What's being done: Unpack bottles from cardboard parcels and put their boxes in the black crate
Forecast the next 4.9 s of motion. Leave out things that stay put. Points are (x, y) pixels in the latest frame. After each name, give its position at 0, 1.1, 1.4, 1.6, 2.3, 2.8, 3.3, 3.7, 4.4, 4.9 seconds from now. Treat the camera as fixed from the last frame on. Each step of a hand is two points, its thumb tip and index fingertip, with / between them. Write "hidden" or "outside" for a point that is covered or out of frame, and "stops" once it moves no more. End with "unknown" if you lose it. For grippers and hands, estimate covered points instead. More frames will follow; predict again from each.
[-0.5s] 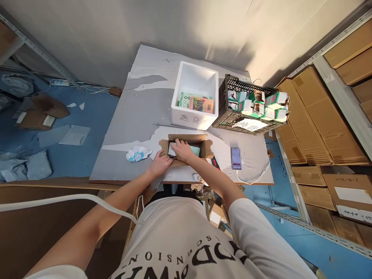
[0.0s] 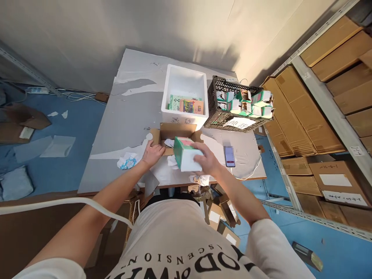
light blue bottle: hidden hidden hidden hidden hidden hidden (184, 159) (182, 159) (184, 158) (195, 140)
left hand: (162, 151)/(166, 152) (185, 169)/(179, 151) (187, 168)/(179, 149) (186, 166)/(180, 150) (188, 168)/(180, 151) (183, 160)/(180, 150) (179, 156)/(180, 149) (177, 164)/(179, 154) (184, 164)/(180, 151) (189, 170)/(173, 148)

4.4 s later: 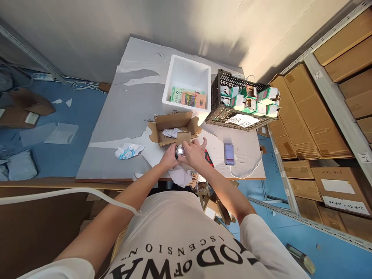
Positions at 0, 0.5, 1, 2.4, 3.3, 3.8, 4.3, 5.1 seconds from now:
light blue bottle: (181, 151) (192, 132) (189, 133) (190, 139) (187, 144) (186, 146) (181, 149) (178, 153)
left hand: (182, 158)/(178, 145) (185, 164)/(170, 140) (178, 152)/(178, 144) (171, 151)/(190, 159) (183, 160)/(174, 135) (181, 160)/(176, 141) (180, 160)/(175, 140) (180, 160)/(174, 149)
right hand: (181, 155)/(184, 150) (201, 114)/(204, 113) (205, 104)/(201, 110) (208, 119)/(203, 112) (199, 144)/(206, 137) (188, 152)/(195, 143) (178, 156)/(181, 149) (180, 162)/(178, 151)

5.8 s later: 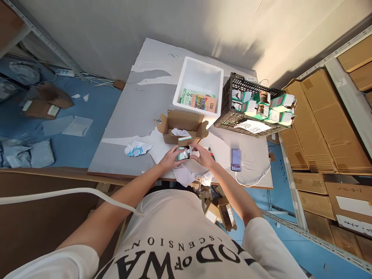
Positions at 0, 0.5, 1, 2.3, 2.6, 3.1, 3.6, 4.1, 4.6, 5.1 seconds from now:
opened cardboard parcel with white label: (183, 127) (183, 127) (183, 127) (183, 127) (183, 127) (185, 148) (183, 150) (183, 149) (180, 153) (181, 154)
green and white bottle box: (185, 153) (183, 153) (184, 154) hidden (237, 87) stops
left hand: (184, 162)/(184, 152) (185, 161)/(183, 146) (183, 163)/(182, 139) (169, 143)/(162, 136) (172, 139)/(168, 137) (169, 152)/(168, 152) (162, 165)/(165, 158) (167, 154)/(163, 149) (168, 154)/(163, 152) (174, 164)/(175, 159)
right hand: (189, 156)/(190, 144) (185, 156)/(184, 154) (187, 162)/(180, 152) unknown

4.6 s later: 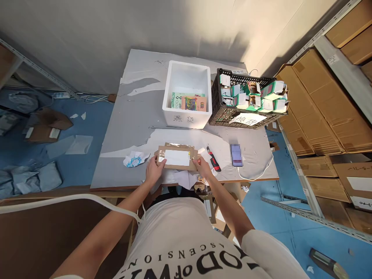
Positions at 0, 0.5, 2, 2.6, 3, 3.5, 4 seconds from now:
red and black utility knife: (213, 160) (212, 156) (176, 155) (213, 162) (221, 154) (215, 153) (216, 157)
left hand: (164, 160)/(160, 158) (172, 169)/(172, 163) (171, 170)/(172, 163) (172, 170)/(172, 163) (170, 169)/(172, 164) (169, 169)/(171, 164) (156, 160)/(145, 151)
right hand: (194, 160)/(197, 164) (215, 163)/(217, 157) (181, 162)/(168, 157) (226, 168)/(210, 162) (222, 160)/(223, 153) (214, 161)/(217, 153) (194, 157)/(192, 155)

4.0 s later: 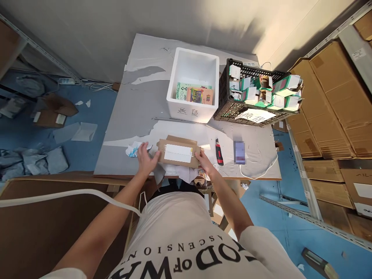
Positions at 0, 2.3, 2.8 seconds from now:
left hand: (157, 152)/(147, 142) (219, 197)/(215, 185) (147, 170)/(145, 165)

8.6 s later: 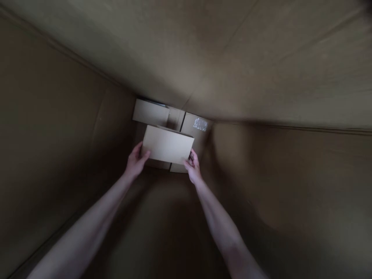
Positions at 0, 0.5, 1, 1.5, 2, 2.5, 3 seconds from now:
closed plain cardboard parcel: (167, 146) (183, 172) hidden outside outside outside outside
left hand: (149, 151)/(143, 141) (156, 211)/(147, 179) unknown
right hand: (183, 161)/(190, 148) (220, 213)/(227, 181) unknown

